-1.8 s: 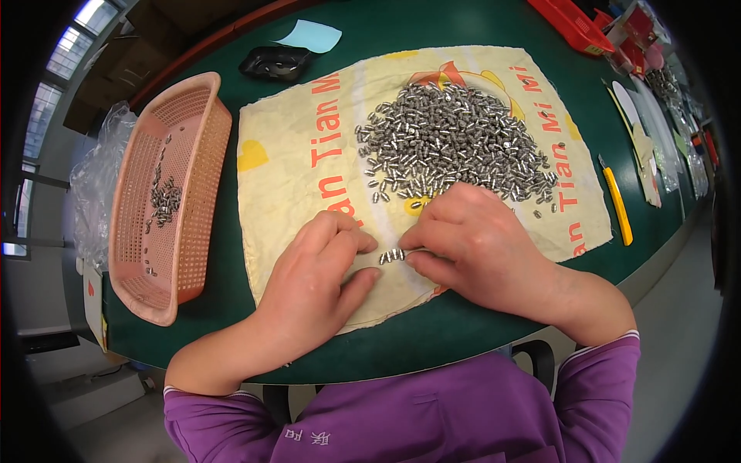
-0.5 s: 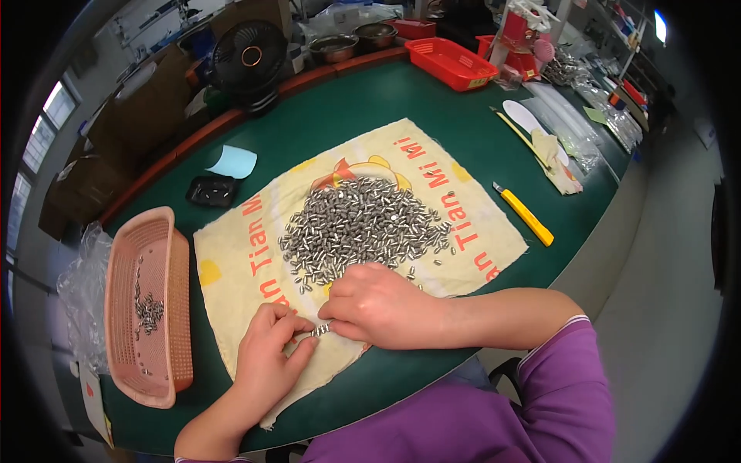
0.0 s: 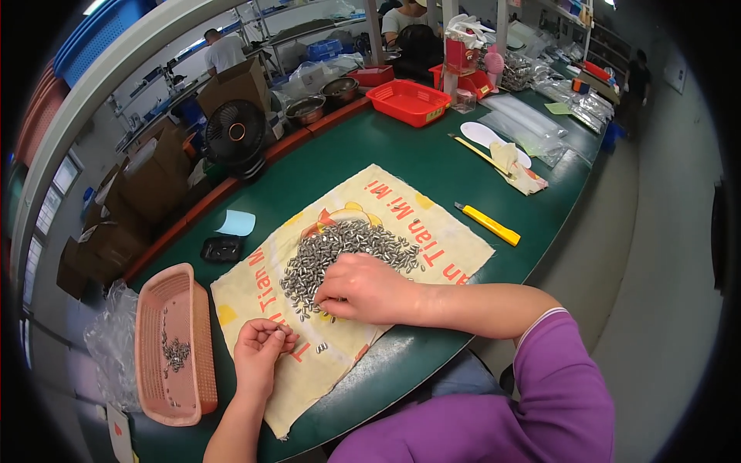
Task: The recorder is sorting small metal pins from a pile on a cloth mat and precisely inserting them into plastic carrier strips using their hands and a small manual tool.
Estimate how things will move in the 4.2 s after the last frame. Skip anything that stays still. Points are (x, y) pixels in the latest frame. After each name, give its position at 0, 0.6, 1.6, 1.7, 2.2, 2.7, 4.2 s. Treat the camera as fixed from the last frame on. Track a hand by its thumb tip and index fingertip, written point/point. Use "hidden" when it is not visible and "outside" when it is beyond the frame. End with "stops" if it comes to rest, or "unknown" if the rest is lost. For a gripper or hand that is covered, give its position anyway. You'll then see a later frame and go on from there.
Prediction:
yellow utility knife: (489, 225) (477, 214) (305, 326) (305, 326) (304, 330) (303, 329) (436, 185)
single small metal pin: (279, 329) (281, 325) (301, 328) (301, 328) (301, 332) (301, 330) (306, 343)
left hand: (280, 330)/(275, 325) (281, 328)/(280, 319) (299, 333)/(283, 309) (300, 332)/(284, 308) (301, 334)/(282, 307) (298, 334)/(283, 310) (306, 347)/(301, 337)
right hand: (326, 307)/(326, 300) (475, 220)/(480, 203) (319, 327)/(295, 321) (321, 327)/(294, 322) (323, 330)/(296, 326) (323, 330)/(296, 325) (443, 184)/(440, 171)

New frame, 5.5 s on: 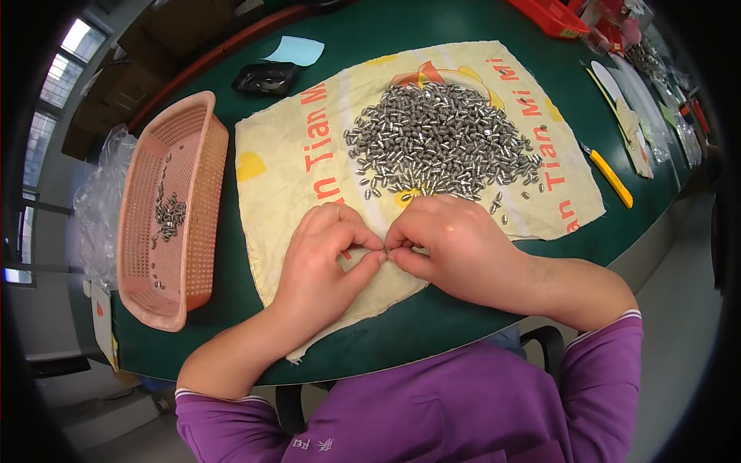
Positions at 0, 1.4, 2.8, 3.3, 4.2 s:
row of small metal pins: (384, 251) (391, 255) (385, 253) (387, 254) (353, 231)
left hand: (375, 259)/(370, 246) (365, 264)/(369, 201) (368, 269)/(360, 192) (375, 274)/(386, 227) (334, 216)/(346, 214)
right hand: (398, 256)/(401, 246) (403, 263)/(399, 246) (404, 268)/(404, 248) (415, 218)/(409, 202) (401, 218)/(397, 208)

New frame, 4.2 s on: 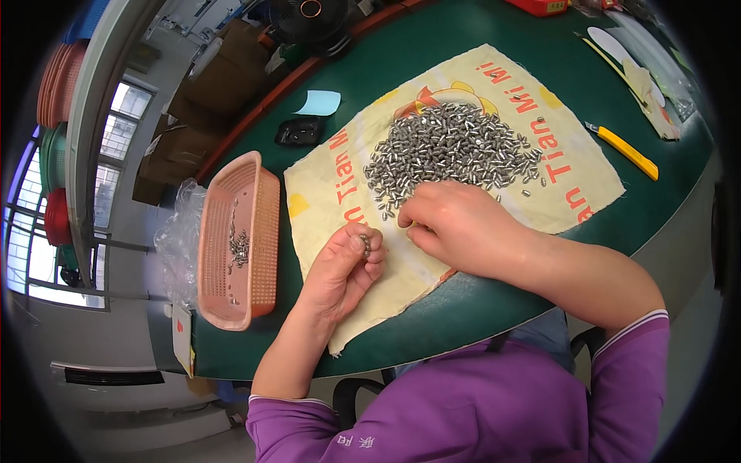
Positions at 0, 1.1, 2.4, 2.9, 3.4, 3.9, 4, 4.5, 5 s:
row of small metal pins: (366, 245) (339, 234) hidden hidden hidden hidden hidden hidden hidden
left hand: (353, 236)/(365, 234) (327, 229)/(332, 216) (386, 259)/(382, 216) (400, 260)/(396, 221) (398, 263)/(403, 223) (404, 271)/(396, 213) (404, 269)/(395, 214) (397, 275)/(385, 218) (378, 273)/(374, 259)
right hand: (415, 232)/(412, 223) (418, 235)/(412, 226) (425, 233)/(419, 223) (421, 249)/(417, 245) (429, 246)/(418, 236) (429, 259)/(422, 248) (431, 257)/(426, 244) (431, 263)/(426, 251) (431, 263)/(432, 255)

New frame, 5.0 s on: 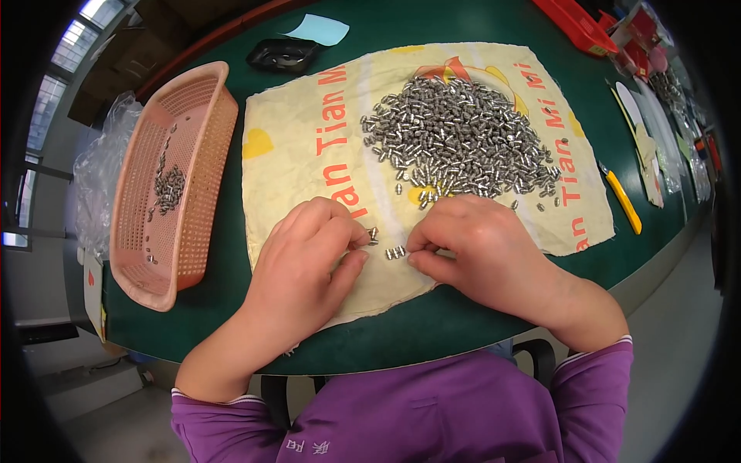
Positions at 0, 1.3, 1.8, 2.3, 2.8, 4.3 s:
row of small metal pins: (396, 252) (396, 254) (394, 254) (385, 258) (380, 260) (398, 253)
left hand: (352, 256)/(356, 240) (380, 271)/(372, 254) (361, 276)/(351, 259) (354, 278)/(345, 266) (355, 278)/(349, 266) unknown

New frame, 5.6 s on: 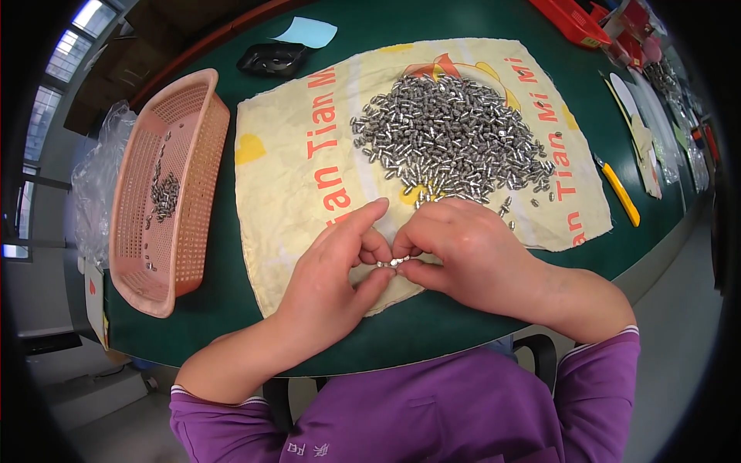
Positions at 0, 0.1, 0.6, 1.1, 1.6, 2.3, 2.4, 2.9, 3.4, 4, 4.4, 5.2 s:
row of small metal pins: (393, 263) (393, 263) (393, 260) (355, 237) (313, 212) (213, 169) (147, 162) hidden hidden hidden hidden hidden
row of small metal pins: hidden hidden hidden hidden hidden hidden hidden (421, 197) (399, 224) (390, 238) (392, 244) (387, 255)
left hand: (384, 274)/(383, 203) (382, 274)/(382, 203) (385, 276)/(400, 225) (390, 268)/(401, 252) (288, 188)/(318, 196) (199, 158)/(208, 141) (141, 174)/(136, 157) (357, 242)/(361, 212) (369, 253)/(371, 184) (370, 261)/(374, 186) (372, 260)/(388, 196) (372, 259)/(390, 197)
right hand: (409, 269)/(415, 254) (410, 271)/(414, 255) (424, 248)/(419, 228) (424, 221)/(419, 203) (420, 225)/(418, 211) (425, 219)/(418, 202) (422, 211)/(416, 195) (425, 202)/(415, 181) (410, 236)/(394, 212) (418, 238)/(404, 225) (416, 247)/(417, 233) (415, 255)/(417, 246)

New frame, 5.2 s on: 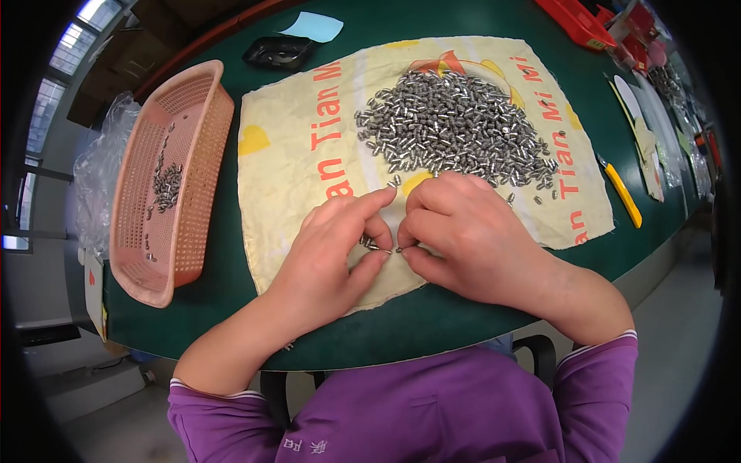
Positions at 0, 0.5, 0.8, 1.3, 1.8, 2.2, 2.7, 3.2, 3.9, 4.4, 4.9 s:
left hand: (373, 253)/(393, 190) (362, 262)/(372, 243) (354, 269)/(360, 255) (363, 272)/(379, 211) (359, 272)/(378, 208) (376, 278)/(378, 206) (375, 276)/(380, 203) (373, 271)/(380, 202) (369, 277)/(377, 203) (364, 277)/(371, 203) (361, 277)/(369, 209)
right hand: (416, 249)/(419, 240) (415, 253)/(416, 244) (428, 250)/(425, 238) (410, 261)/(412, 246) (439, 234)/(432, 224) (428, 249)/(434, 239) (411, 266)/(414, 247) (410, 265)/(412, 253) (421, 260)/(423, 245) (417, 263)/(424, 255) (415, 261)/(420, 253)

